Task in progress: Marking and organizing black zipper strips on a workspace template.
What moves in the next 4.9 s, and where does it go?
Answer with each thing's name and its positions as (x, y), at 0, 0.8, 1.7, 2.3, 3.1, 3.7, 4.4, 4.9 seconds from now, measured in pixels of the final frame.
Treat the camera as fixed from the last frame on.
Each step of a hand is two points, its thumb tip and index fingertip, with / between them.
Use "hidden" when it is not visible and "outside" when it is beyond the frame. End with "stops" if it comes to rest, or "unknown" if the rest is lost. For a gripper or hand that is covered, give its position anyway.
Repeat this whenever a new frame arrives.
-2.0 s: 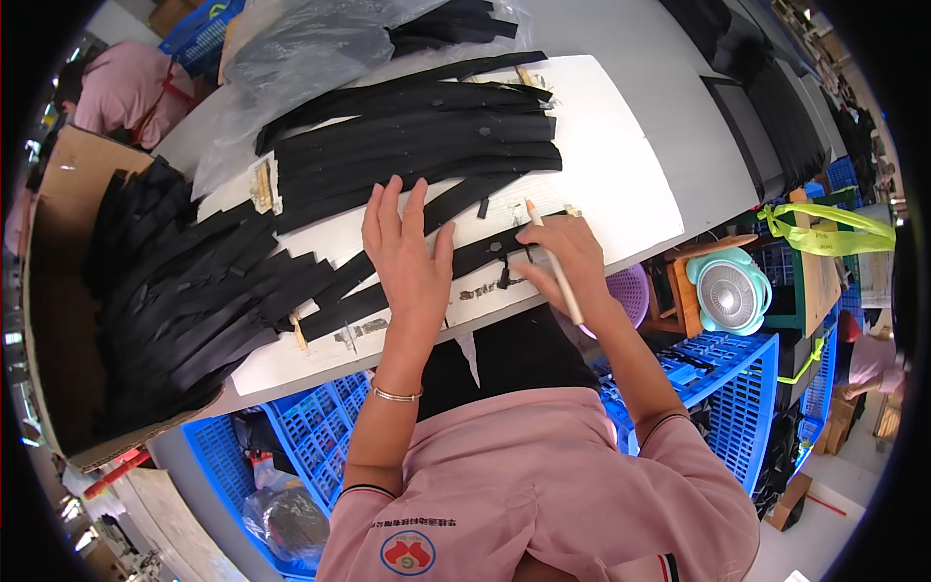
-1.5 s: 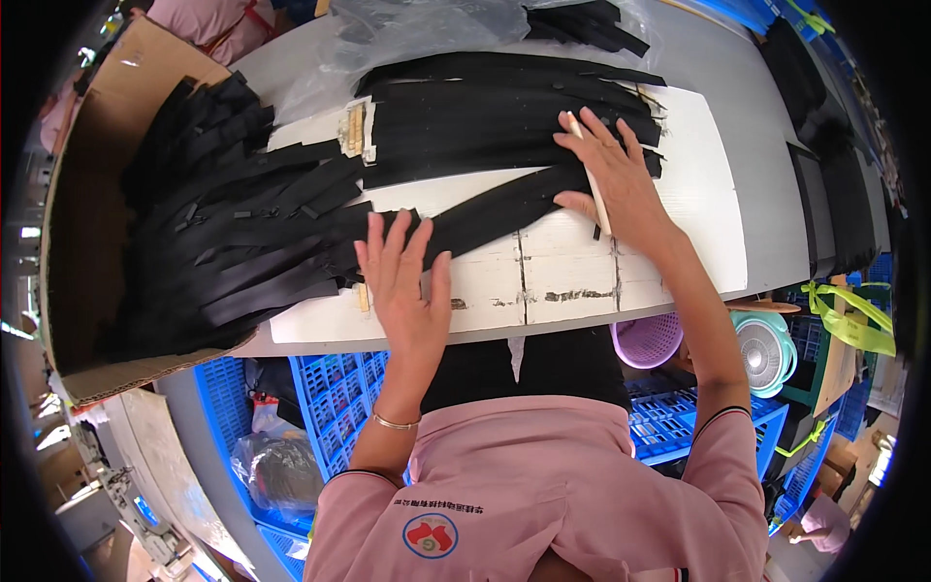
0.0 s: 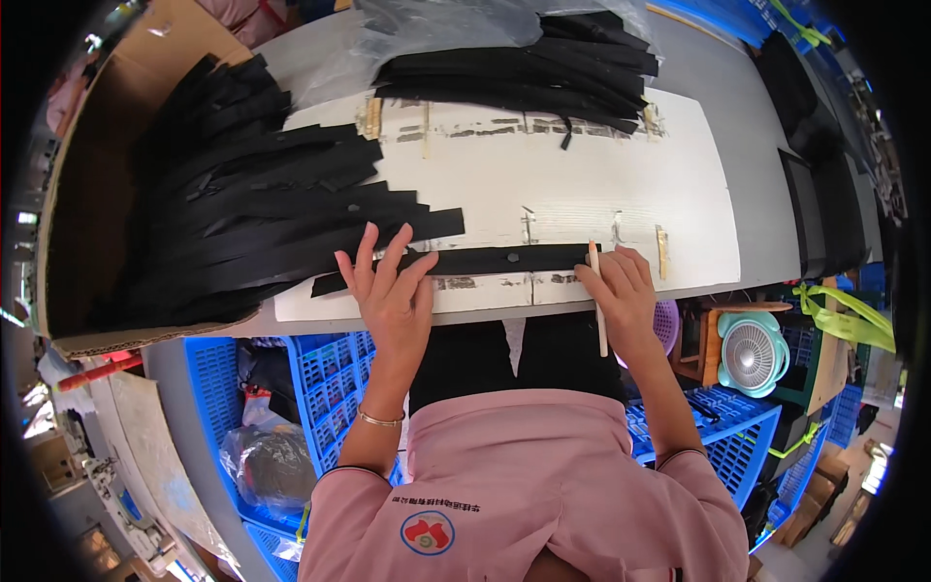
white marking pencil: (598, 298) (629, 295) (659, 297) (475, 251) (498, 235) (493, 240) (565, 249) (582, 242)
black zipper strip: (465, 262) (498, 261) (521, 257) (553, 256) (550, 259) (549, 257) (514, 259) (521, 258)
black zipper strip: (335, 239) (335, 239) (335, 239) (343, 246) (382, 240) stops
left hand: (419, 275)/(433, 261) (473, 308)/(456, 261) (454, 306)/(430, 264) (454, 300)/(432, 266) (457, 298)/(433, 267) (458, 300)/(433, 267) (453, 301)/(430, 266) (450, 302)/(427, 268)
right hand: (592, 283)/(583, 270) (607, 290)/(615, 258) (643, 283)/(649, 262) (456, 245)/(437, 221) (458, 239)/(452, 239) (453, 242)/(453, 243) (525, 243)/(518, 252) (550, 234)/(546, 246)

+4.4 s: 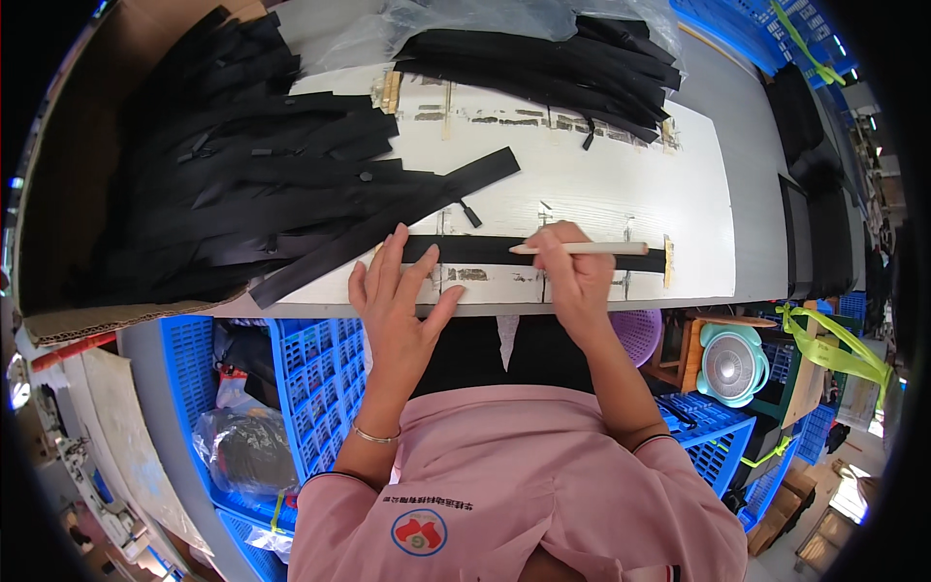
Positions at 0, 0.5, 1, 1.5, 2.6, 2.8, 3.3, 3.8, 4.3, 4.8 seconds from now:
white marking pencil: (579, 247) (593, 242) (600, 246) (600, 256) (663, 255) (659, 255) (634, 267) (650, 234) (609, 285) (654, 293)
black zipper strip: (521, 252) (524, 252) (531, 252) (528, 251) (498, 250) (499, 251) (514, 250) (538, 215) (550, 183) (550, 183)
black zipper strip: (387, 221) (387, 221) (387, 221) (387, 221) (387, 221) (387, 221) (363, 236) (474, 261) (505, 255) (526, 248)
left hand: (454, 291)/(433, 252) (451, 291)/(431, 254) (526, 259)/(527, 251) (524, 262)/(524, 252) (602, 262)/(605, 253) (595, 258)/(598, 249) (455, 193)/(454, 188) (564, 272)/(568, 259) (547, 254)/(535, 211) (502, 305)/(481, 251)
right hand: (539, 238)/(530, 245) (562, 231)/(556, 242) (565, 232)/(559, 243) (567, 248)/(562, 265) (643, 245)/(631, 255) (640, 248)/(629, 258) (606, 251)/(623, 242) (623, 215)/(636, 202) (587, 276)/(601, 249) (634, 286)/(649, 260)

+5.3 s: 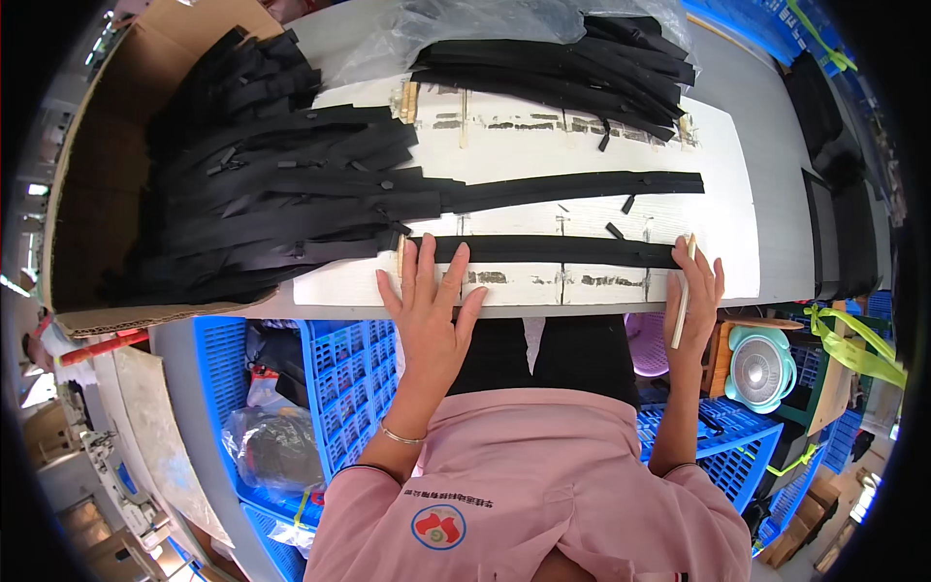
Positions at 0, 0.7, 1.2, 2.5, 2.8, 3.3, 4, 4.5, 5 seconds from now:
white marking pencil: (684, 291) (526, 239) (521, 244) (617, 247) (613, 250) (702, 260) (681, 255) (683, 261) (701, 264)
black zipper strip: (545, 249) (575, 249) (570, 251) (554, 249) (553, 248) (560, 249) (550, 251) (549, 252) (560, 249)
left hand: (475, 291)/(462, 249) (485, 289)/(447, 244) (484, 289)/(446, 244) (553, 299)/(545, 260) (548, 297)/(545, 260) (542, 298)/(541, 261) (626, 265)/(627, 253) (625, 265)/(627, 255) (400, 229)/(407, 200)
right hand: (669, 275)/(671, 252) (487, 236)/(479, 233) (486, 244)/(479, 250) (588, 231)/(574, 238) (582, 239)/(575, 252) (677, 238)/(659, 244) (657, 241)/(649, 246) (657, 250)/(649, 259) (678, 244)/(664, 241)

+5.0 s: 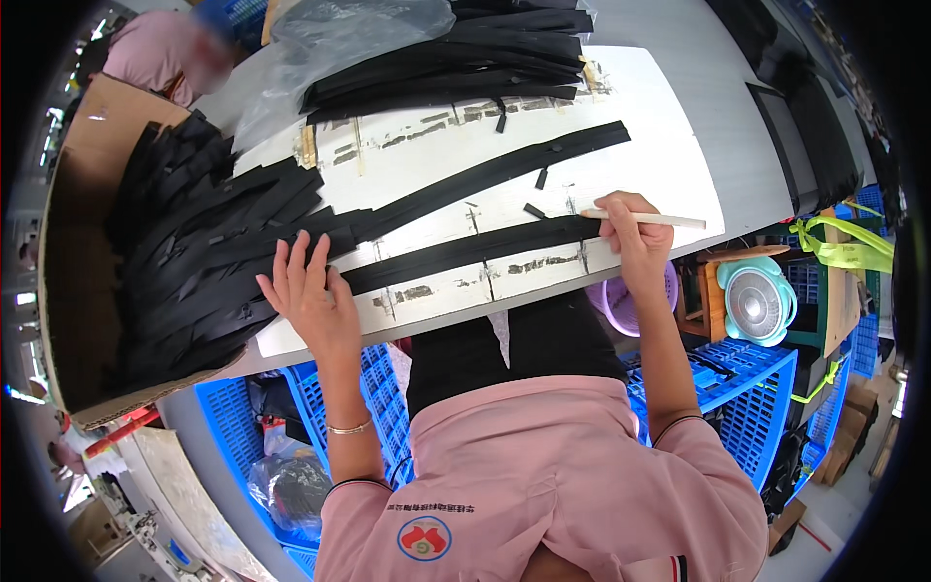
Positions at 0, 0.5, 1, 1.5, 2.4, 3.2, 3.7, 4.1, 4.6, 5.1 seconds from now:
white marking pencil: (643, 218) (582, 161) (531, 199) (437, 242) (641, 274) (633, 278) (640, 269) (463, 243) (447, 249) (443, 259)
black zipper strip: (492, 172) (504, 142) (500, 96) stops
black zipper strip: (477, 247) (476, 206) (480, 182) (482, 135) stops
black zipper strip: hidden hidden hidden (287, 294) (488, 280) (482, 254) (475, 254) (473, 258) (498, 257) (501, 252)
left hand: (332, 267)/(329, 240) (327, 265)/(312, 237) (340, 257)/(329, 247) (380, 260)/(377, 263) (438, 301)/(427, 267) (424, 308)/(391, 274) stops
right hand: (612, 204)/(596, 205) (558, 170)/(557, 136) (506, 189)/(499, 157) (414, 255)/(396, 224) (628, 254)/(623, 235) (619, 253)/(620, 238) (615, 234)/(608, 209) (416, 251)/(411, 254) (405, 261)/(407, 259) (404, 274)/(409, 276)

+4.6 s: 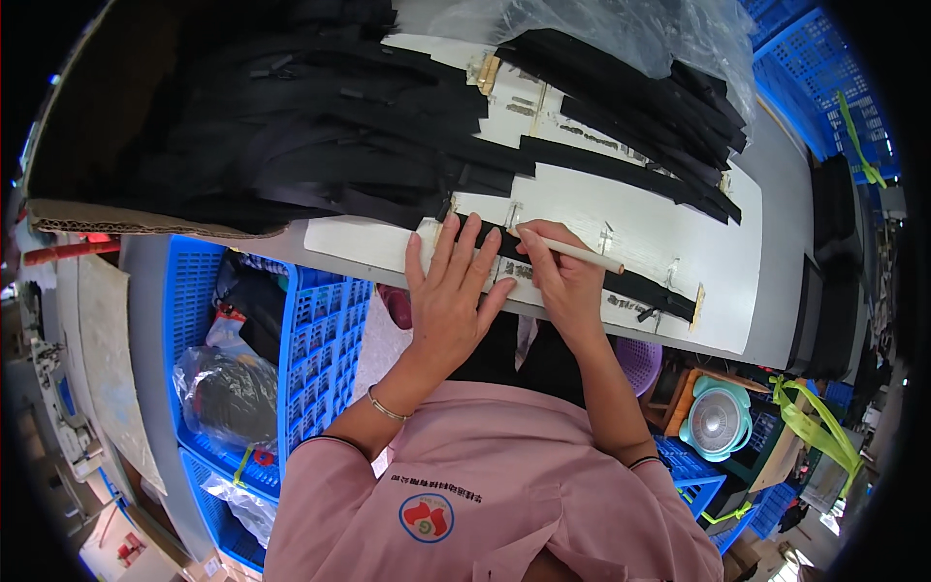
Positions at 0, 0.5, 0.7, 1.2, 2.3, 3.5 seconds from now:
white marking pencil: (567, 249) (560, 255) (563, 257) (651, 284) (635, 286) (655, 345)
black zipper strip: (605, 281) (606, 278) (602, 277) (571, 266) stops
left hand: (506, 283)/(493, 234) (502, 281)/(493, 232) (499, 282)/(489, 234) (495, 283)/(489, 235) (565, 300)/(575, 268) (638, 308)/(655, 282)
right hand: (525, 236)/(520, 234) (519, 247)/(515, 251) (522, 253)/(519, 258) (622, 260)/(611, 259) (604, 272)/(598, 281) (657, 321)/(670, 307)

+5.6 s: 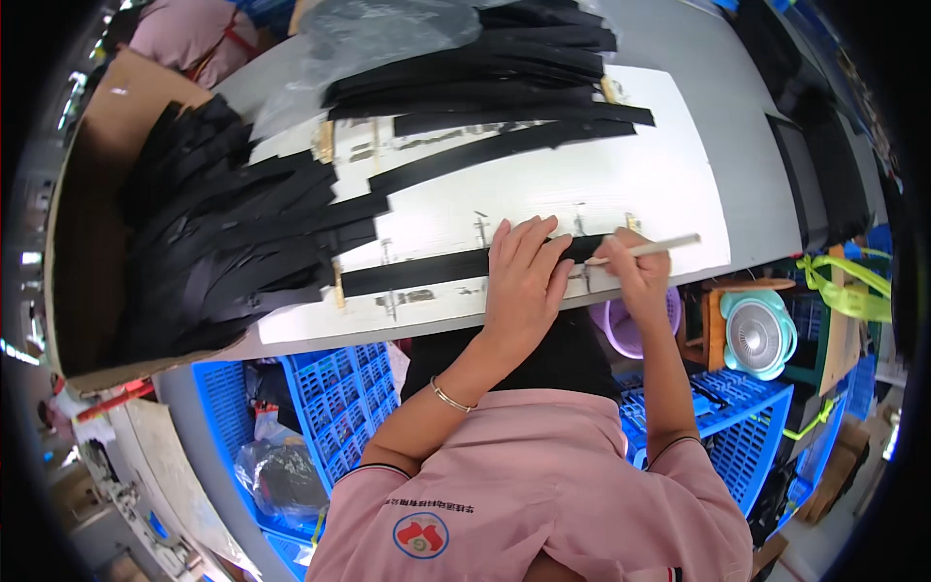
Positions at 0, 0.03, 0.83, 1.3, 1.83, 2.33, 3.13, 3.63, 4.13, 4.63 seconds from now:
white marking pencil: (643, 249) (645, 250) (590, 232) (592, 304) (640, 292) (590, 285) (444, 262) (443, 267) (547, 241) (543, 241)
black zipper strip: (477, 263) (471, 265) (488, 222) (473, 224) stops
black zipper strip: hidden hidden (378, 254) (431, 268) (484, 265) (477, 260) (494, 259) (505, 258) (476, 261) (474, 262)
left hand: (557, 264)/(562, 243) (555, 265)/(561, 243) (460, 269)/(460, 246) (517, 298)/(502, 247) (419, 317)/(375, 280) (416, 309)/(380, 270) unknown
right hand: (601, 243)/(597, 256) (606, 242)/(600, 255) (558, 220)/(574, 205) (576, 291)/(579, 268) (625, 266)/(625, 253) (562, 262)/(548, 243) (405, 264)/(403, 259) (404, 276)/(408, 279) (510, 233)/(499, 243) (503, 237)/(499, 247)

